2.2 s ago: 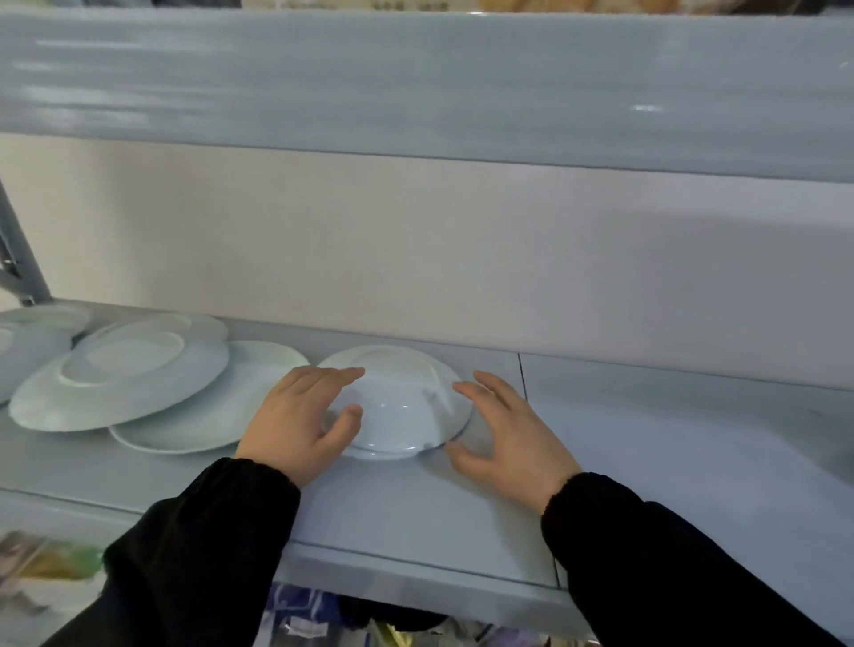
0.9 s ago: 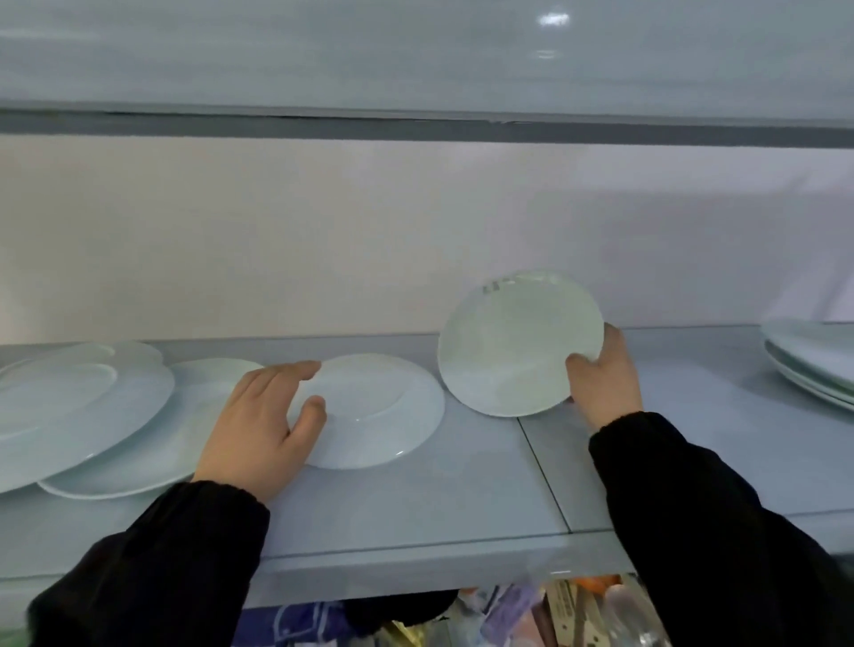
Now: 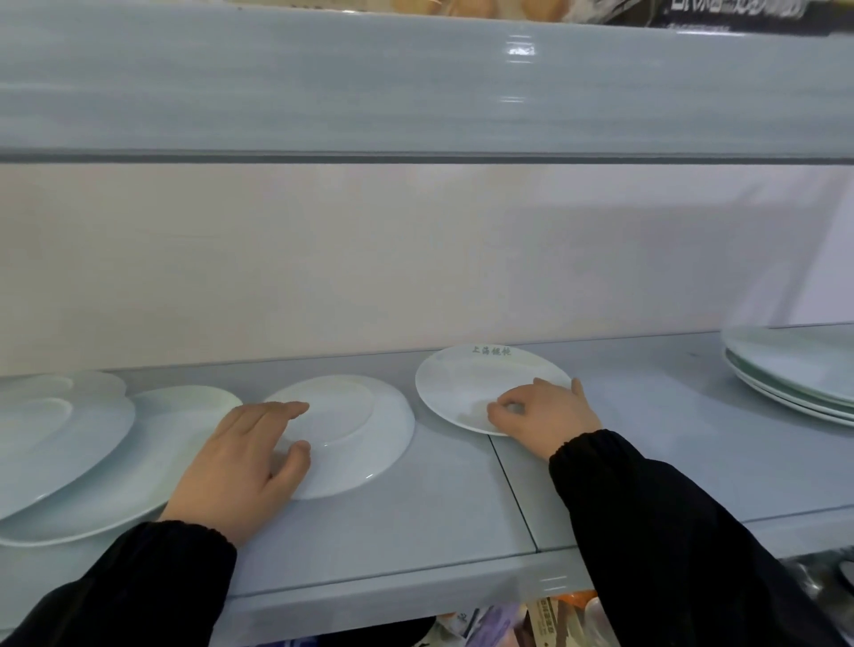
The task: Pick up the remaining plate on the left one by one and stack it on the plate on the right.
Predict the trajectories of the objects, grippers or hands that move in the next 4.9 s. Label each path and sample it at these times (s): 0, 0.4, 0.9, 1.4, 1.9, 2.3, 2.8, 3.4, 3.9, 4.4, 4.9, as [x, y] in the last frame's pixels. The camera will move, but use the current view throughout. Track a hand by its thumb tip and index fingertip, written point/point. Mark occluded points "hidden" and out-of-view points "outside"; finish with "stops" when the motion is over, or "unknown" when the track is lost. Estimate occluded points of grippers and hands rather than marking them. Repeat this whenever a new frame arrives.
white plate with green lettering: [330, 434] [338, 434] [338, 468] [332, 564] [390, 438] [465, 332] [468, 376] [470, 381] stops
left hand: [301, 445]/[304, 411] [336, 491]/[340, 412] [353, 532]/[345, 432] outside/[331, 549] [299, 483]/[329, 435] [383, 333]/[391, 318] [413, 386]/[405, 348] [429, 374]/[402, 340] [413, 385]/[396, 358] [369, 418]/[372, 385] [296, 449]/[305, 415]
right hand: [496, 399]/[498, 408] [493, 405]/[491, 415] [491, 404]/[489, 396] [489, 403]/[489, 388] [532, 401]/[521, 387] [565, 381]/[554, 370] [568, 378]/[556, 364] [563, 387]/[549, 374] [554, 390]/[537, 377] [546, 402]/[525, 386] [462, 440]/[444, 414]

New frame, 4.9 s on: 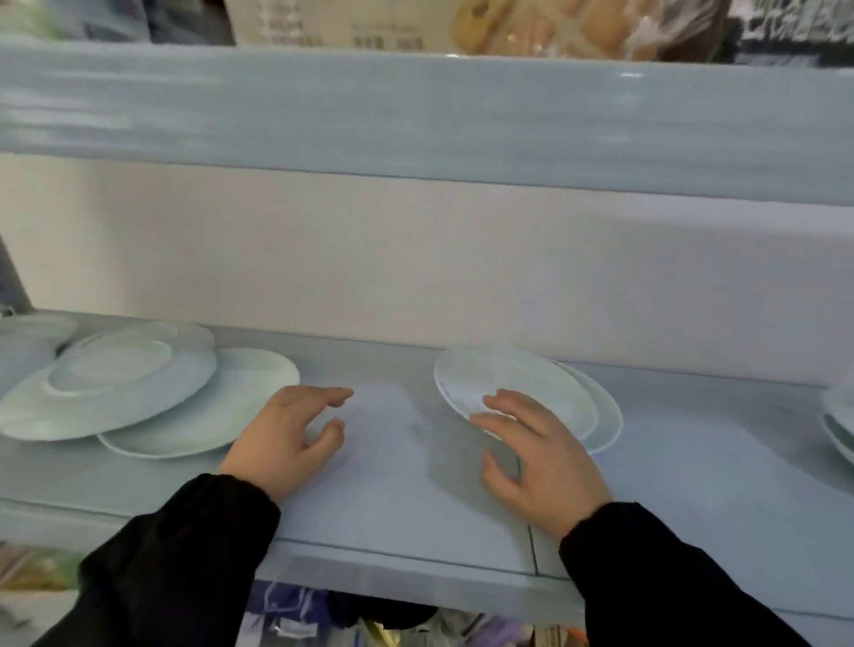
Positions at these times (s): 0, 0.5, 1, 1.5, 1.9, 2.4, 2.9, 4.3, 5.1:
plain white plate: [213, 403] [213, 403] [236, 392] [313, 411] [371, 408] [570, 377] [565, 400] stops
white plate with green lettering: [107, 382] [107, 382] [107, 382] [107, 382] [107, 382] [107, 382] [107, 382] [107, 382] [129, 390]
left hand: [337, 424]/[351, 395] [231, 429]/[249, 400] [228, 429]/[248, 397] [215, 409]/[240, 390] [225, 380]/[254, 372] [420, 352]/[421, 344] [434, 381]/[435, 362] [360, 412]/[373, 389] [147, 409]/[166, 386]
right hand: [488, 450]/[476, 421] [255, 468]/[257, 422] [225, 449]/[233, 452] [361, 444]/[328, 434] [450, 419]/[427, 413] [651, 424]/[632, 406] [640, 449]/[625, 439] [471, 445]/[470, 403] [217, 438]/[230, 392]

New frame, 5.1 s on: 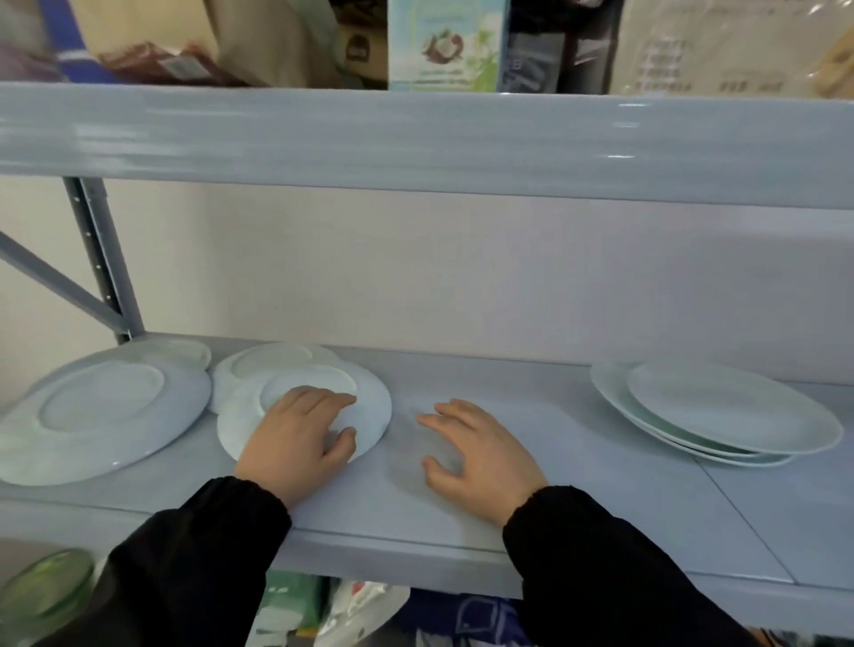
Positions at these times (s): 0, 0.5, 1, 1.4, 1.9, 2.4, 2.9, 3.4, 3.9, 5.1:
white plate with green lettering: [304, 411] [348, 478] [380, 401] [453, 406] [458, 413] stops
white plate with green lettering: [274, 365] [274, 365] [274, 365] [274, 365] [274, 365] [274, 365] [281, 380] [274, 451] [268, 473] [395, 384]
left hand: [346, 429]/[344, 406] [365, 568]/[364, 478] [329, 442]/[349, 383] [399, 395]/[401, 383] [424, 406]/[415, 380] [375, 397]/[365, 370] [329, 414]/[309, 378] [314, 536]/[302, 465] [194, 560]/[274, 475] [344, 391]/[351, 358]
right hand: [426, 456]/[421, 410] [449, 438]/[446, 401] [529, 398]/[523, 370] [540, 396]/[541, 362] [508, 425]/[499, 400] [507, 430]/[498, 406] [508, 428]/[498, 405] [507, 428]/[497, 408] [513, 427]/[505, 406] [521, 409]/[516, 379]

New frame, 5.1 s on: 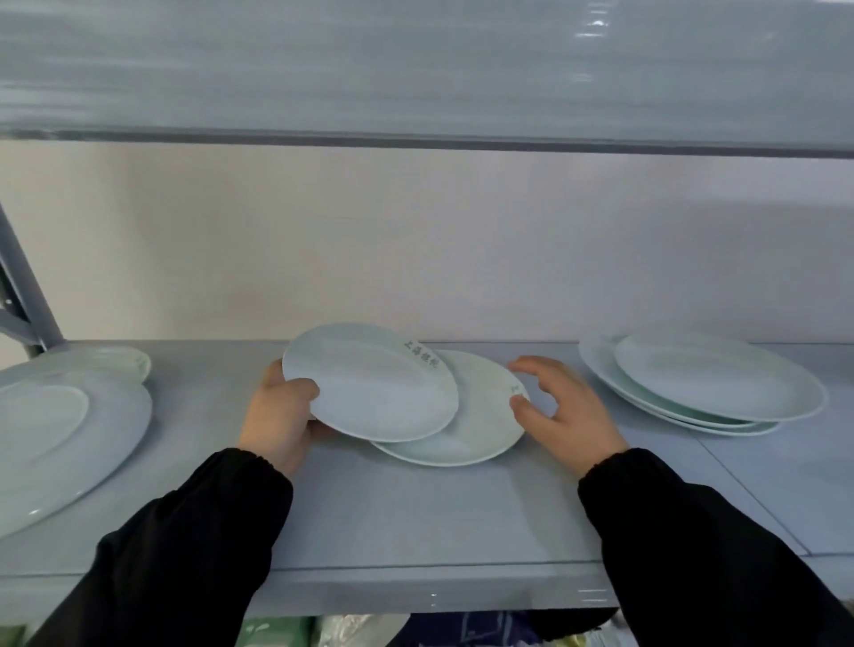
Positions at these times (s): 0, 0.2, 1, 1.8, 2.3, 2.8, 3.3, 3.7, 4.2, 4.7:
white plate with green lettering: [371, 382] [381, 391] [393, 396] stops
white plate with green lettering: [40, 440] [40, 440] [40, 440] [40, 440] [40, 440] [40, 440] [40, 440] [40, 453] [98, 500] [109, 492]
left hand: [314, 396]/[319, 357] [317, 397]/[306, 353] [330, 371]/[312, 332] [316, 376]/[335, 359] [313, 378]/[323, 357] [169, 440]/[188, 406] outside outside outside outside
right hand: [516, 400]/[507, 366] [515, 400]/[508, 366] [515, 406]/[511, 369] [484, 444]/[470, 403] [461, 444]/[447, 397] [239, 478]/[234, 429] outside outside outside/[15, 518] [169, 509]/[90, 455]

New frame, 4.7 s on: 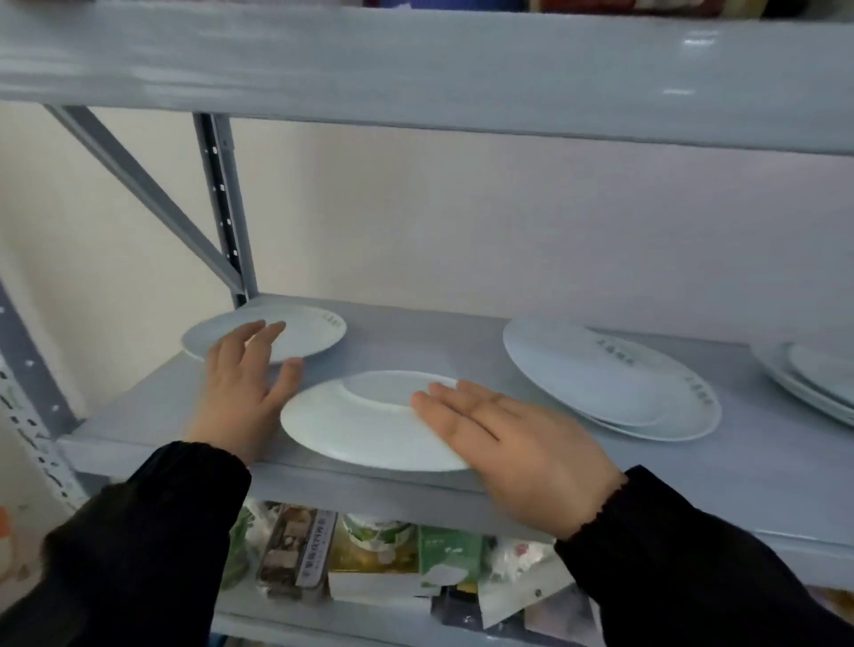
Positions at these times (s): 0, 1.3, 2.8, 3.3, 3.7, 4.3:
white plate with green lettering: [390, 420] [610, 354] [639, 373] stops
left hand: [294, 358]/[281, 326] [494, 338]/[481, 308] [500, 351]/[492, 317] [470, 356]/[458, 324] [356, 374]/[347, 346] [296, 380]/[278, 340]
right hand: [486, 437]/[423, 387] [692, 356]/[687, 313] [691, 342]/[695, 310] [522, 392]/[513, 349] [412, 400]/[405, 361] [371, 388]/[366, 356]

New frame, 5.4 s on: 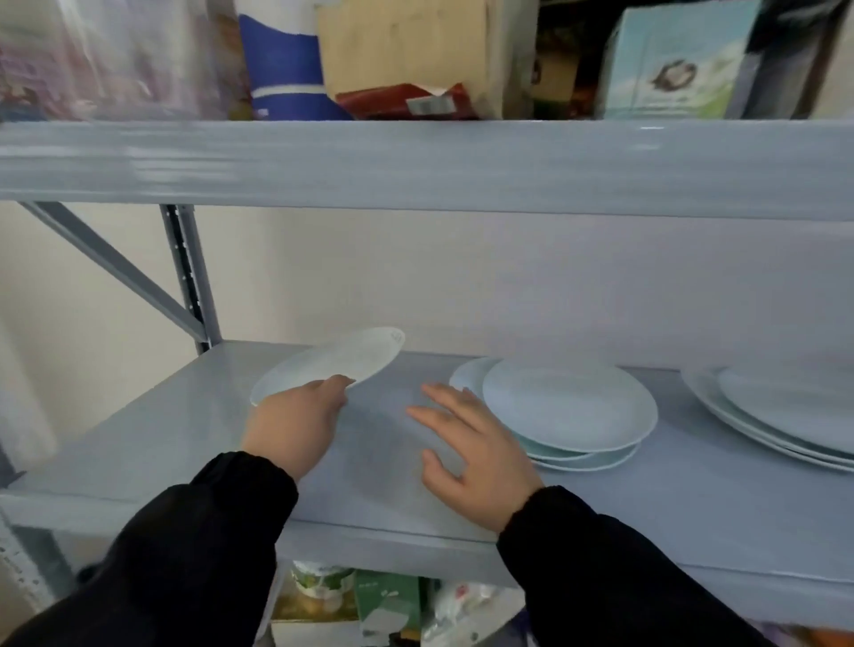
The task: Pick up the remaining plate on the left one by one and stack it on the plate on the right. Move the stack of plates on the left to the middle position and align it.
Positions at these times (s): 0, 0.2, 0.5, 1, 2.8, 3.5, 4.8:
white plate with green lettering: [801, 432] [801, 432] [801, 432] [801, 432] [801, 432] [801, 432] [838, 448]
white plate with green lettering: [767, 416] [767, 416] [767, 416] [767, 416] [767, 416] [767, 416] [812, 436]
plain white plate: [803, 406] [803, 406] [803, 406] [803, 406] [803, 406] [803, 406] [822, 427]
white plate with green lettering: [330, 367] [399, 349] [470, 357] [510, 387] [523, 391] stops
left hand: [331, 403]/[342, 387] [396, 399]/[413, 377] [451, 413]/[488, 388] [513, 441]/[508, 432] [595, 405]/[575, 341] [766, 380]/[732, 355] [757, 416]/[754, 423]
right hand: [427, 447]/[415, 408] [546, 406]/[532, 370] [660, 400]/[655, 366] [657, 400]/[654, 364] [841, 456]/[817, 402] outside outside

